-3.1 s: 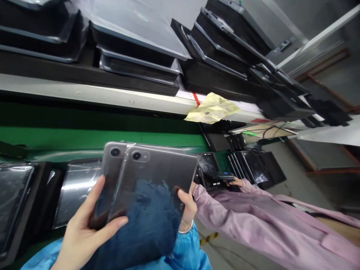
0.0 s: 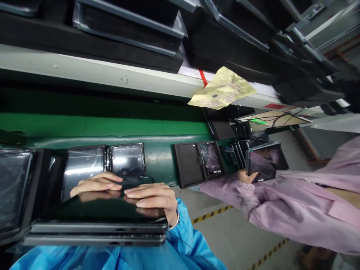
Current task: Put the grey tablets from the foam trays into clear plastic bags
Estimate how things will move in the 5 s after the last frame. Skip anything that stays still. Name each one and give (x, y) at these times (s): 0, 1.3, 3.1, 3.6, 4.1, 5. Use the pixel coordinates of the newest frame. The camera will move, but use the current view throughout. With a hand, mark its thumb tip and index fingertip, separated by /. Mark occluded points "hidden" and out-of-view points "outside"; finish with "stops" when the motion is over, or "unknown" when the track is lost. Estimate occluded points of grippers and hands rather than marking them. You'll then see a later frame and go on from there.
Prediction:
stack of two grey tablets: (104, 213) (98, 219) (59, 243) (51, 243) (42, 252) (64, 254)
left hand: (104, 187)/(113, 187) (99, 201)/(111, 194) (53, 238)/(62, 216) (54, 231)/(58, 215) (51, 235)/(54, 218) (61, 229)/(66, 219)
right hand: (139, 210)/(133, 212) (158, 223)/(138, 199) (95, 223)/(80, 212) (94, 224)/(78, 212) (95, 229)/(81, 221) (124, 233)/(108, 232)

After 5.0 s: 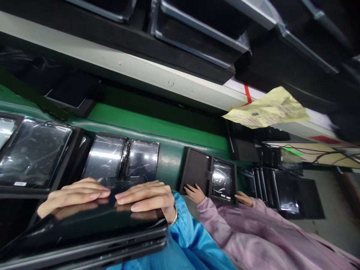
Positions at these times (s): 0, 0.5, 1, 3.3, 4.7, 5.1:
stack of two grey tablets: (93, 225) (103, 225) (106, 225) (111, 219) (137, 220) (144, 216)
left hand: (87, 201)/(97, 194) (90, 202)/(103, 195) (98, 196)/(110, 193) (94, 199)/(110, 189) (128, 199)/(134, 193) (133, 198)/(140, 192)
right hand: (149, 226)/(130, 219) (131, 224)/(127, 220) (122, 223)/(135, 220) (161, 225)/(138, 208) unknown

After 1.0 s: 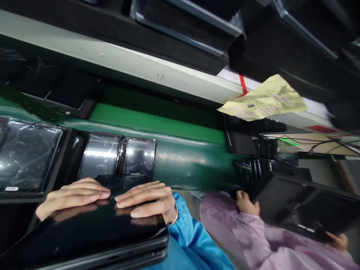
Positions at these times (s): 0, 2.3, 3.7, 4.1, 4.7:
stack of two grey tablets: (98, 228) (104, 221) (129, 222) (136, 218) (116, 213)
left hand: (89, 199)/(100, 196) (88, 201)/(103, 190) (119, 201)/(125, 195) (126, 199)/(131, 193) (115, 192)/(125, 189)
right hand: (116, 224)/(130, 220) (153, 225)/(130, 209) unknown

